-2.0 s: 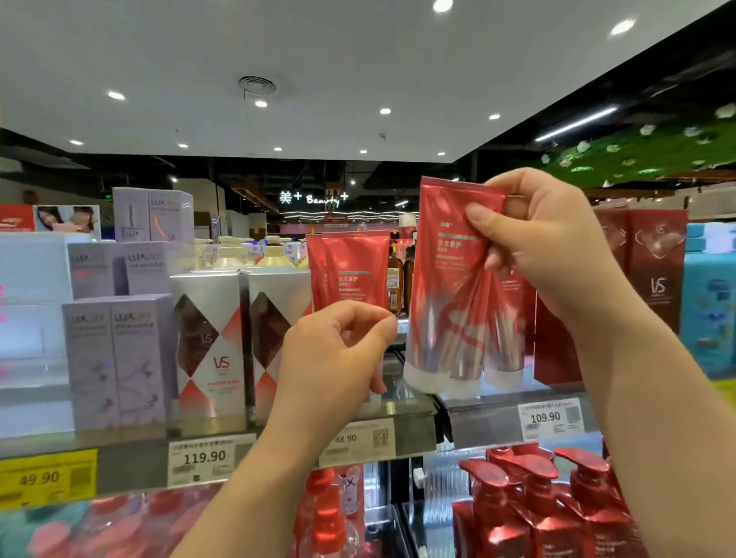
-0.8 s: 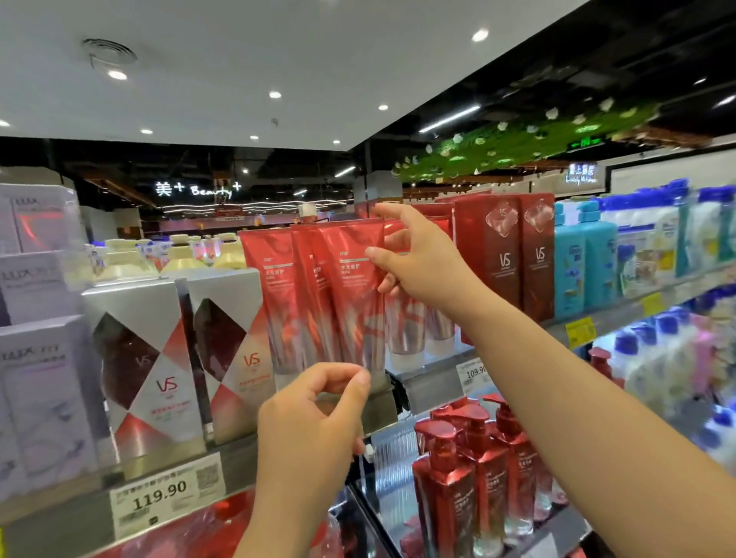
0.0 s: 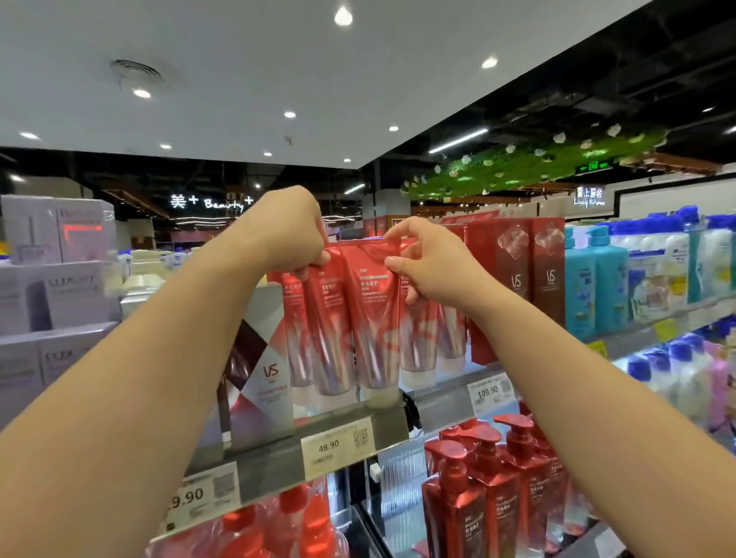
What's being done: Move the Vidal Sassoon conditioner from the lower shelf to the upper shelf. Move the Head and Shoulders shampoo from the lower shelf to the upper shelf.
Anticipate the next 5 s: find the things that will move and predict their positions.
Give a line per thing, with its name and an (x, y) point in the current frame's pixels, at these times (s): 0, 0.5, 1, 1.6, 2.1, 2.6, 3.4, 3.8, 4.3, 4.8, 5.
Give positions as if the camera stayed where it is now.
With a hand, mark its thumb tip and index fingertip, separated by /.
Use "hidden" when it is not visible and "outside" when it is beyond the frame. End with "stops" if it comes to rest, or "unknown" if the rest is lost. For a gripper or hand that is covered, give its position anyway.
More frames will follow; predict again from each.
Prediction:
red Vidal Sassoon conditioner tube: (375, 316) (375, 316) (374, 317) (389, 332) (389, 332) hidden hidden hidden hidden hidden hidden
red Vidal Sassoon conditioner tube: (329, 322) (313, 324) (320, 328) hidden hidden hidden hidden hidden hidden hidden hidden
left hand: (331, 255)/(323, 251) (314, 253)/(315, 253) (316, 249)/(315, 249) (429, 285)/(413, 263) (705, 442)/(700, 448) outside outside outside outside outside (728, 239)/(717, 218)
right hand: (389, 259)/(386, 239) (386, 249)/(378, 238) (391, 243)/(384, 238) (421, 285)/(420, 272) outside outside outside outside outside outside outside

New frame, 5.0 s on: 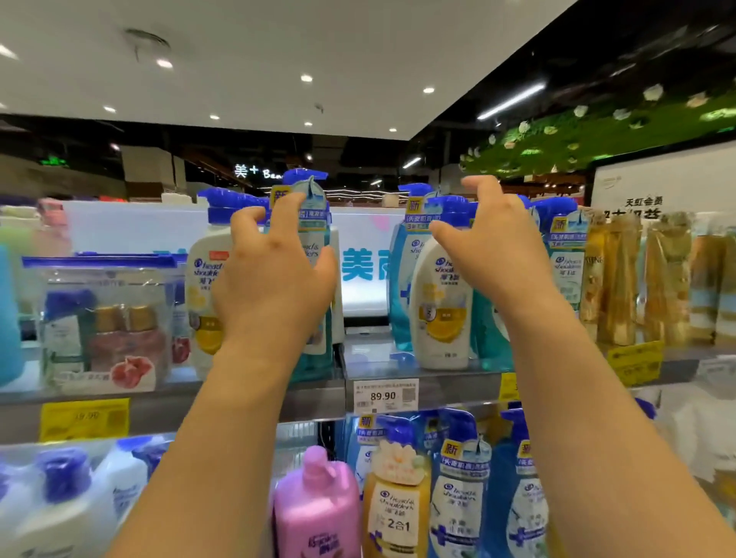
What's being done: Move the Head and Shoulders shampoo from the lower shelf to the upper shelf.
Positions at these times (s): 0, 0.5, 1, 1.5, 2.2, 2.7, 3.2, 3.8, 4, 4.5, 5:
teal Head & Shoulders pump bottle: (311, 282) (300, 292) (301, 289) (407, 286) (428, 286) stops
white Head & Shoulders lemon pump bottle: (440, 297) (440, 296) (435, 288) (490, 268) (350, 269) (289, 291) stops
blue Head & Shoulders pump bottle: (515, 495) (515, 495) (515, 495) (515, 495) (515, 495) (515, 495) (515, 495) (515, 495) (515, 495) (514, 497) (525, 510)
left hand: (327, 246)/(296, 194) (331, 220)/(279, 153) (353, 230)/(309, 209) (455, 220)/(410, 218) (277, 204)/(287, 194) (269, 325)/(273, 316) (454, 434)/(444, 412) (504, 469)/(452, 404) (501, 470)/(454, 420) (498, 465)/(448, 434) (451, 455)/(426, 436)
right hand: (435, 219)/(464, 177) (428, 206)/(459, 202) (423, 206)/(449, 181) (496, 142)/(536, 119) (338, 156)/(374, 141) (266, 207)/(294, 202) (372, 239)/(375, 198) (535, 455)/(548, 441) (510, 464)/(527, 435) (512, 475)/(531, 446) (537, 523)/(532, 464)

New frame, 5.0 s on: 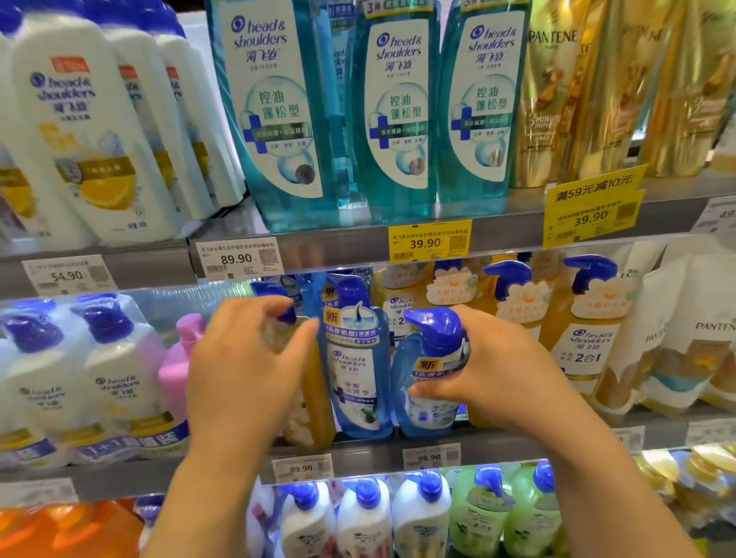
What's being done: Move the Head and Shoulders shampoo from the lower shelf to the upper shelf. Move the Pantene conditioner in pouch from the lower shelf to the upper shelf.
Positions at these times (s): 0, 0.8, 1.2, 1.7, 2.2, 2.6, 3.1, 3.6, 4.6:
blue Head & Shoulders pump bottle: (429, 377) (391, 394) (345, 377) (293, 361) (301, 315) (273, 367) (273, 367) (273, 367) hidden
yellow Head & Shoulders 2-in-1 pump bottle: (301, 391) (269, 390) (176, 405) (137, 464) (210, 441) (310, 425) (449, 359) (437, 366) (425, 362)
left hand: (315, 323)/(289, 302) (290, 408)/(257, 377) (202, 431)/(197, 360) (147, 501)/(180, 380) (234, 468)/(223, 391) (337, 436)/(332, 358) (501, 345)/(455, 317) (464, 335)/(443, 339) outside/(715, 360)
right hand: (405, 391)/(424, 332) (333, 383)/(355, 309) (270, 377)/(309, 309) (215, 384)/(258, 333) (288, 366)/(291, 317) (363, 353)/(342, 328) (584, 352)/(561, 334) (605, 380)/(586, 369) outside

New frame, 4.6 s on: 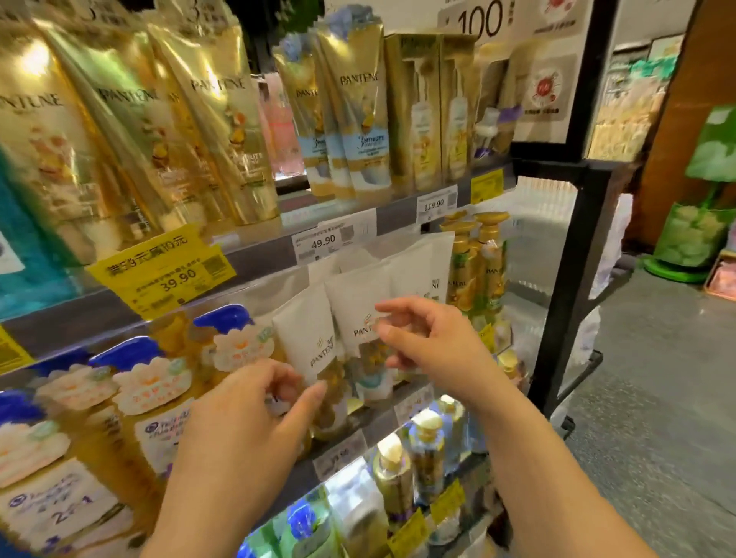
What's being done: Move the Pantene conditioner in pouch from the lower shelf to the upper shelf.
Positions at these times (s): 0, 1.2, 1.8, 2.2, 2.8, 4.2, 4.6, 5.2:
white and gold Pantene conditioner tube: (420, 282) (446, 305) (445, 314) (390, 328) (366, 336) (364, 335) (364, 335) (398, 314)
white and blue Pantene conditioner tube: (366, 330) (398, 322) (454, 304) (419, 318) stops
white and gold Pantene conditioner tube: (313, 354) (313, 354) (313, 354) (339, 354) (333, 357) (334, 363) (327, 354) (351, 339)
left hand: (331, 382)/(308, 384) (396, 260)/(391, 268) (406, 251)/(395, 242) (346, 273)/(336, 244) (341, 291)/(322, 255) (318, 312)/(292, 277) (296, 317)/(280, 297) (300, 297)/(302, 291)
right hand: (381, 328)/(373, 309) (459, 260)/(464, 257) (442, 262)/(444, 239) (385, 277)/(385, 275) (346, 271)/(337, 275) (392, 261)/(381, 241) (347, 283)/(335, 272) (366, 266)/(366, 276)

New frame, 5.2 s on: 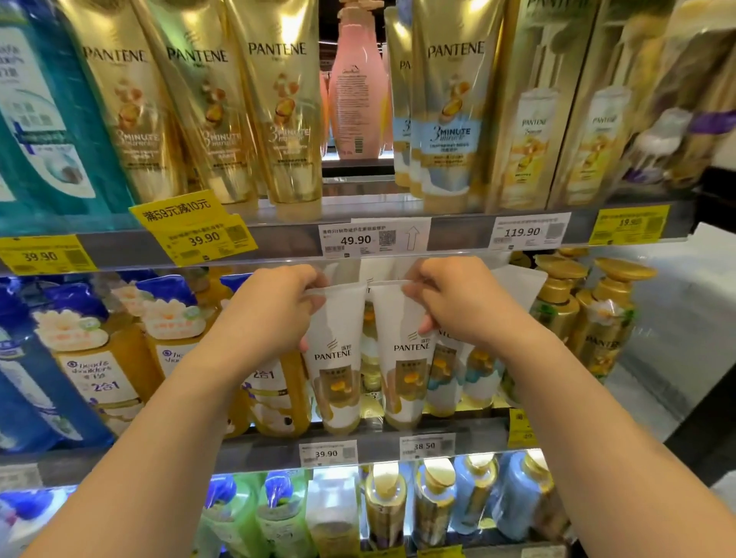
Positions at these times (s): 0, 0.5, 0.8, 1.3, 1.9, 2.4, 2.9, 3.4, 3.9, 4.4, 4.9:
white and gold Pantene conditioner tube: (406, 351) (408, 344) (453, 361) (453, 361) (453, 361) (453, 361) (460, 360) (465, 359) (446, 350) (434, 353) (431, 359)
white and blue Pantene conditioner tube: (445, 362) (445, 362) (445, 362) (461, 351) (474, 359) (473, 358) (475, 355) (468, 347) (469, 341) (472, 343) (474, 345)
white and gold Pantene conditioner tube: (335, 357) (348, 349) (421, 331) stops
white and blue Pantene conditioner tube: (489, 357) (489, 357) (489, 357) (504, 334) (507, 343) (511, 333) (520, 352) stops
left hand: (320, 289)/(329, 283) (337, 294)/(341, 252) (418, 310)/(428, 276) (456, 284)/(472, 271) (501, 293)/(499, 292) (487, 294)/(496, 288) (487, 282)/(494, 276) (456, 288)/(424, 256) (454, 284)/(429, 261) (445, 282)/(429, 272) (440, 277)/(435, 280)
right hand: (406, 280)/(405, 291) (417, 280)/(408, 263) (532, 282)/(529, 271) (513, 267)/(509, 263) (511, 276)/(494, 266) (513, 269)/(500, 266) (523, 288)/(504, 256) (488, 293)/(489, 281) (499, 290)/(484, 276) (500, 295)/(486, 256) (563, 291)/(580, 260)

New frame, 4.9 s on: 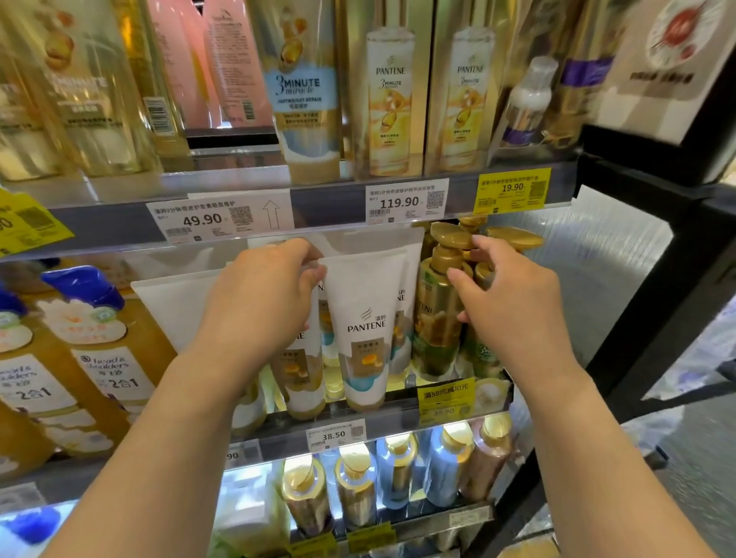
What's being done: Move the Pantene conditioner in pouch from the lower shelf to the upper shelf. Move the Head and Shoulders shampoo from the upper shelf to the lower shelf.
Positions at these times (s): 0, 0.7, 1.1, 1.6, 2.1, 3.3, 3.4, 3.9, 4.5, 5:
left hand: (320, 257)/(318, 260) (327, 258)/(317, 234) (292, 249)/(291, 223) outside outside outside outside outside outside outside
right hand: (451, 264)/(471, 230) (378, 246)/(385, 215) (387, 220)/(384, 196) outside unknown

